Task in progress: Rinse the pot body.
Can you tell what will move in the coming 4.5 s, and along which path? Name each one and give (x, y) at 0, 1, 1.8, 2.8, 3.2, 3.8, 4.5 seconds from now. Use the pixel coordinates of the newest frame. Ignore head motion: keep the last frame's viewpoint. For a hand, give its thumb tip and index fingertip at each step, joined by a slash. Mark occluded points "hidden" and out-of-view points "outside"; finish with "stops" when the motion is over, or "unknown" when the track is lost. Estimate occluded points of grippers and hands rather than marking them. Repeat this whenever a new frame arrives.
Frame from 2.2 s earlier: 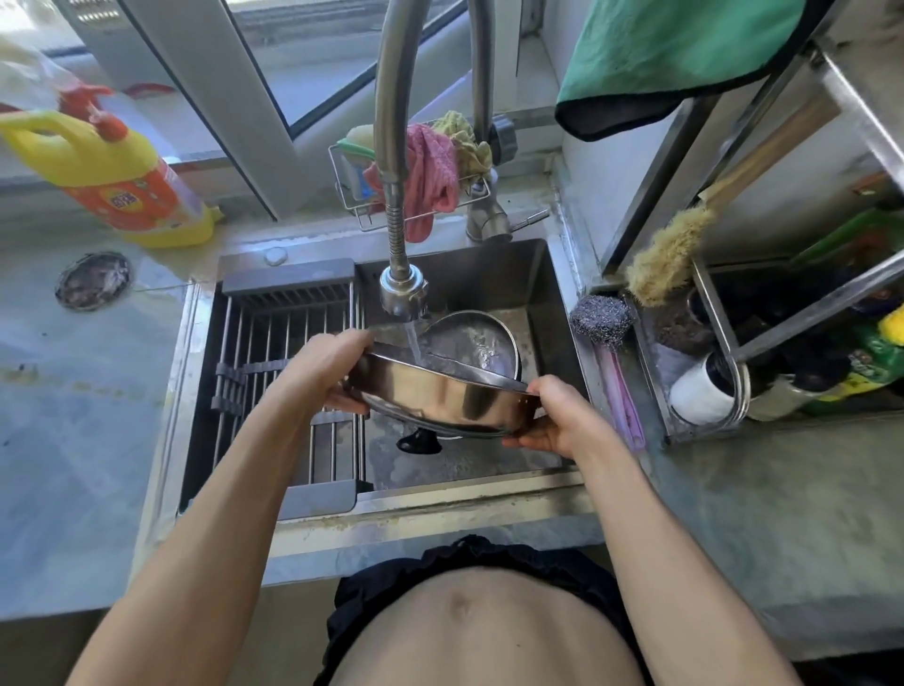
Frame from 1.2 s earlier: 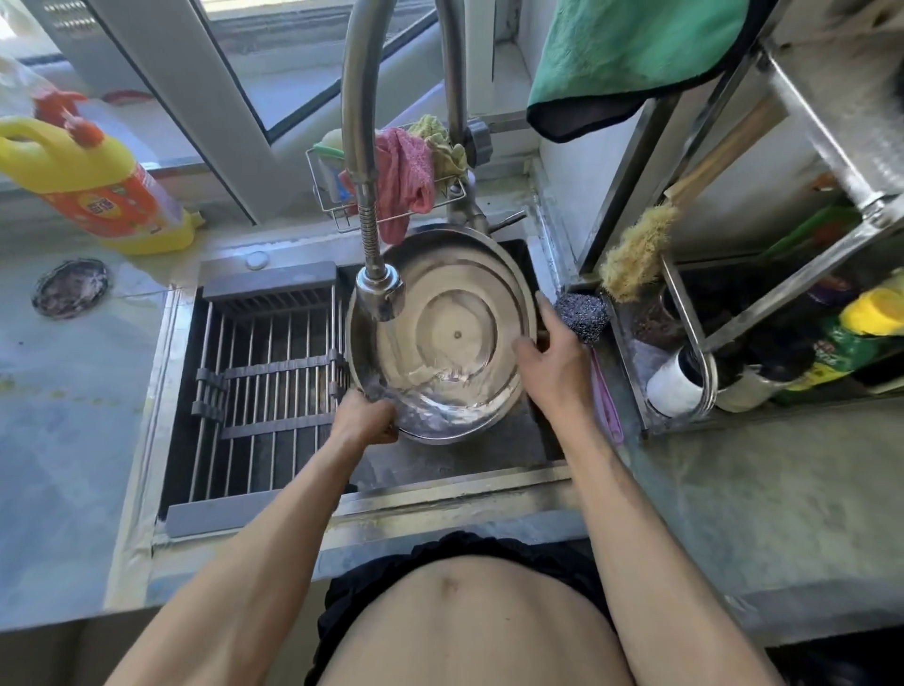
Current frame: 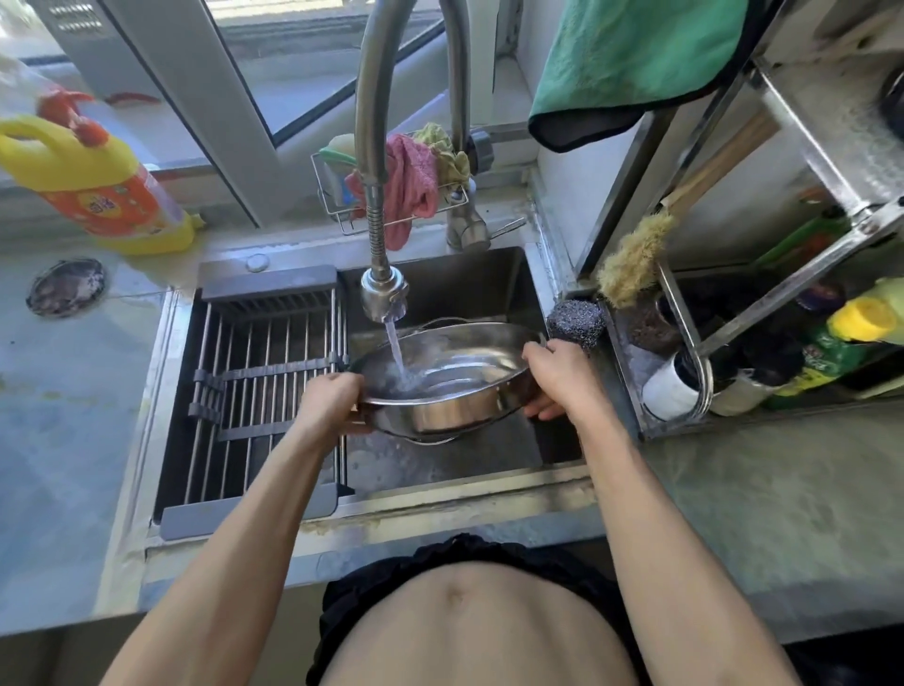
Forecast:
large steel pot lid with black knob: (444, 382) (450, 371) (423, 377) (397, 372) (416, 377) (426, 389) (456, 410)
left hand: (359, 394)/(367, 391) (415, 384)/(412, 411) (363, 351)/(377, 373) (322, 375)/(339, 377) (355, 370)/(370, 387) (358, 392)/(374, 374) (433, 402)/(466, 387)
right hand: (526, 354)/(525, 366) (516, 354)/(516, 363) (470, 371)/(480, 369) (444, 350)/(456, 373) (464, 380)/(471, 392) (472, 386)/(496, 368) (516, 391)/(526, 399)

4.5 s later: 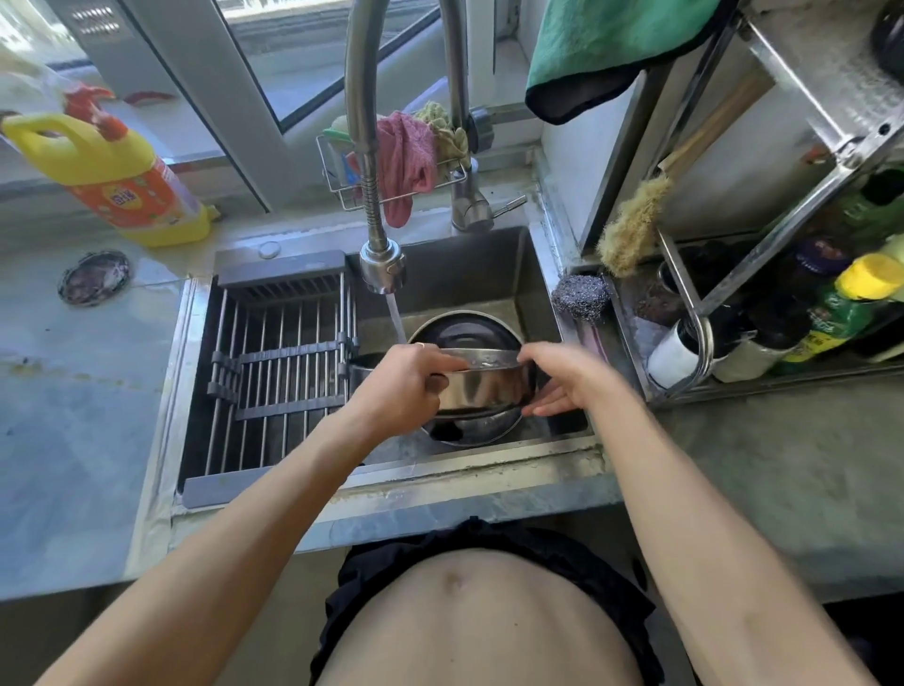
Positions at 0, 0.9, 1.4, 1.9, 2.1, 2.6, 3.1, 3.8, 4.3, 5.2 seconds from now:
large steel pot lid with black knob: (459, 382) (448, 316) (447, 349) (443, 313) (442, 313) (443, 348) (411, 350) (426, 339) (427, 335) (440, 323)
left hand: (436, 372)/(467, 357) (384, 406)/(404, 391) (371, 373)/(387, 373) (355, 387)/(378, 387) (367, 412)/(391, 402) (381, 402)/(410, 394) (487, 368)/(476, 325) (421, 420)/(422, 357) (437, 402)/(438, 318) (377, 337)/(382, 299)
right hand: (519, 363)/(529, 372) (512, 367)/(533, 341) (513, 345)/(511, 350) (505, 394)/(505, 361) (507, 358)/(521, 325) (512, 366)/(507, 350) (489, 375)/(484, 356) (497, 371)/(496, 348) (502, 375)/(499, 351) (502, 357)/(505, 333)

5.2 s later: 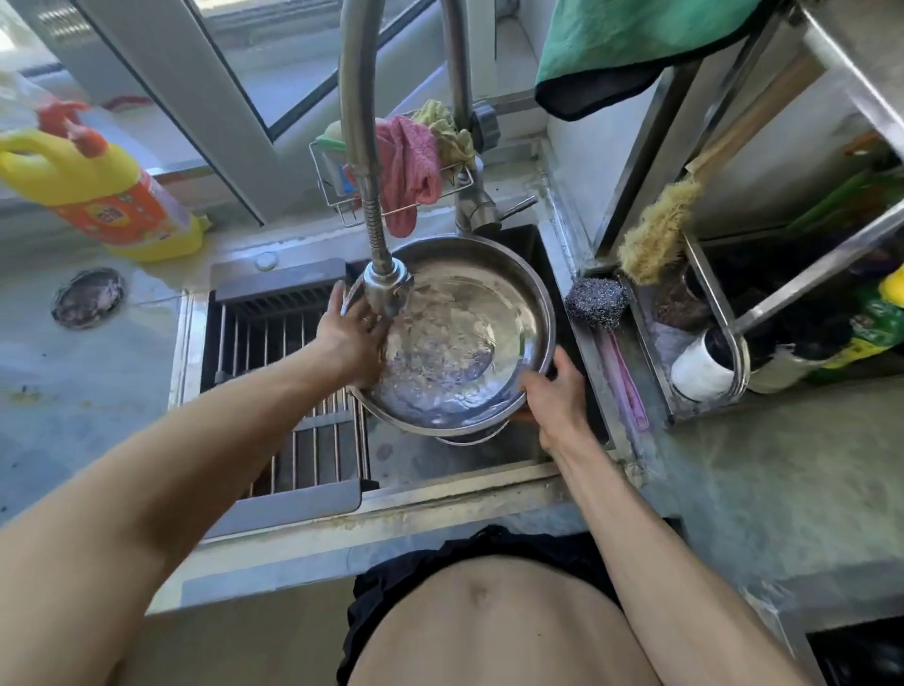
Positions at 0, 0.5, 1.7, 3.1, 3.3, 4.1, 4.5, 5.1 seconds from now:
large steel pot lid with black knob: (449, 337) (451, 335) (434, 366) (439, 375) (437, 372) (444, 356) (434, 355) (454, 369)
left hand: (384, 353)/(386, 311) (463, 400)/(445, 410) (432, 353)/(386, 393) (356, 357)/(387, 367) (339, 335)/(380, 351) (358, 319)/(374, 331) (355, 336)/(377, 342) (393, 328)/(394, 356)
right hand: (516, 372)/(518, 347) (517, 380)/(518, 358) (518, 402)/(509, 395) (461, 335)/(479, 333) (456, 334)/(473, 329) (445, 206)/(471, 206) (471, 267)/(492, 260) (510, 330)/(512, 352)

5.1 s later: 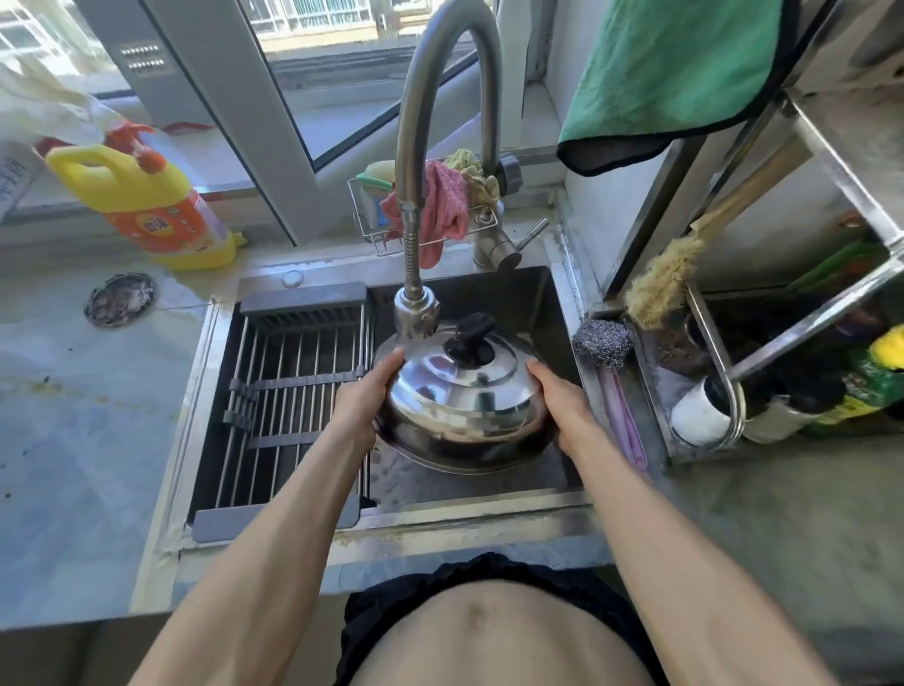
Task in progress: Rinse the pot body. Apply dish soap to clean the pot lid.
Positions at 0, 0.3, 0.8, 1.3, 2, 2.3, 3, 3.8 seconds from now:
large steel pot lid with black knob: (462, 396) (425, 404) (345, 399) (276, 365) (230, 379) (220, 376) stops
small steel pot lid with black knob: (391, 410) (391, 410) (391, 410) (391, 410) (391, 410) (391, 410) (467, 400) (458, 389)
steel wool scrubber with purple handle: (612, 378) (612, 378) (612, 378) (612, 378) (612, 378) (612, 378) (608, 368) (574, 362)
left hand: (410, 349)/(408, 377) (364, 375)/(369, 387) (233, 391)/(254, 402) (181, 355)/(183, 349) (117, 345)/(126, 336) (273, 359)/(285, 352) (467, 439)/(463, 447) (439, 416)/(439, 409)
right hand: (520, 361)/(520, 383) (482, 376)/(490, 400) (404, 377)/(396, 374) (240, 308)/(237, 321) (179, 316)/(200, 339) (365, 390)/(367, 397) (606, 393)/(618, 395) (581, 390)/(598, 392)

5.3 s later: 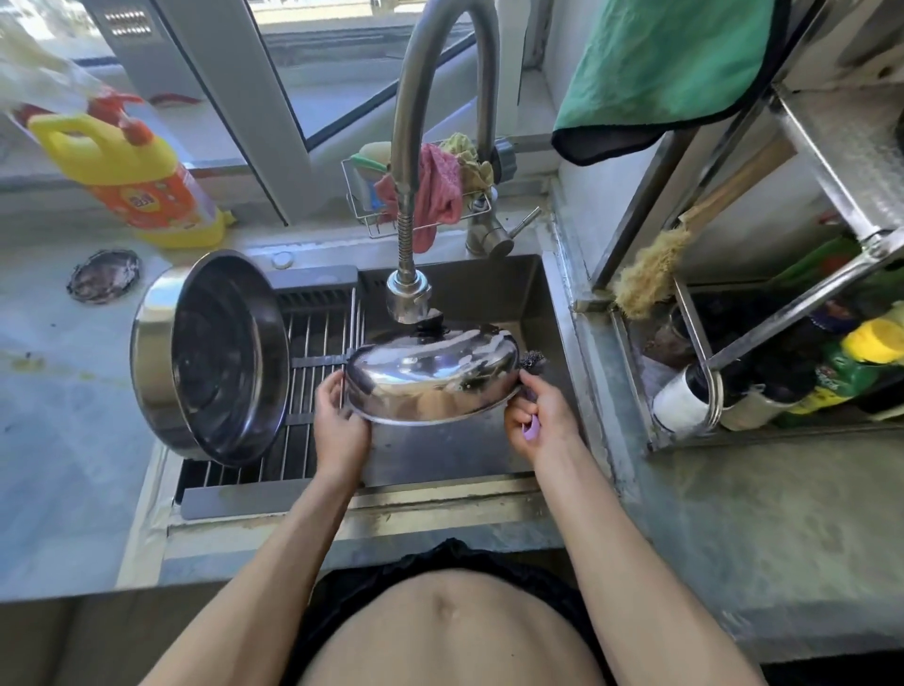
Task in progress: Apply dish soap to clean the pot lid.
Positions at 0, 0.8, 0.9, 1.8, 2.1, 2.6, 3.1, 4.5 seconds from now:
small steel pot lid with black knob: (432, 373) (424, 367) (420, 366) (416, 360) (416, 358) (429, 340) (425, 362) (441, 374)
steel wool scrubber with purple handle: (533, 389) (536, 344) (549, 329) (526, 300) (524, 300) (517, 294) (510, 278) (550, 400)
left hand: (369, 398)/(343, 372) (366, 365)/(368, 355) (364, 356)/(371, 345) (358, 339)/(369, 336) (355, 324)/(377, 327) (372, 322)/(383, 314) (371, 330)/(381, 325) (482, 422)/(446, 431)
right hand: (516, 376)/(518, 378) (535, 339)/(552, 343) (526, 323)/(551, 316) (532, 292)/(525, 246) (516, 306)/(530, 239) (516, 282)/(534, 225) (511, 265)/(517, 250) (513, 367)/(515, 394)

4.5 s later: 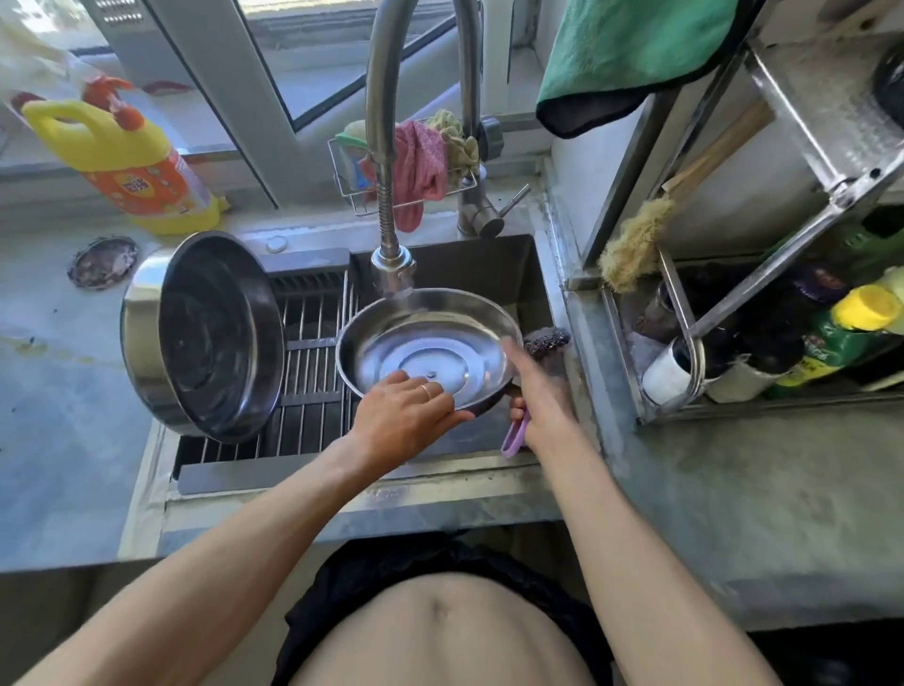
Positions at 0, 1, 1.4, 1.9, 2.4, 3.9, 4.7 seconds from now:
small steel pot lid with black knob: (429, 354) (363, 410) (358, 413) (359, 415) (359, 416) (346, 383) (410, 357)
steel wool scrubber with purple handle: (533, 375) (349, 426) (321, 411) (315, 414) (369, 385) (344, 417) (453, 398)
left hand: (468, 399)/(432, 409) (302, 453)/(290, 393) (300, 460)/(305, 401) (299, 462)/(307, 403) (301, 456)/(308, 401) (290, 438)/(285, 371) (361, 404)/(348, 343)
right hand: (500, 345)/(503, 373) (382, 448)/(377, 452) (359, 431)/(347, 417) (349, 435)/(335, 413) (389, 398)/(390, 382) (381, 444)/(368, 428) (487, 410)/(470, 399)

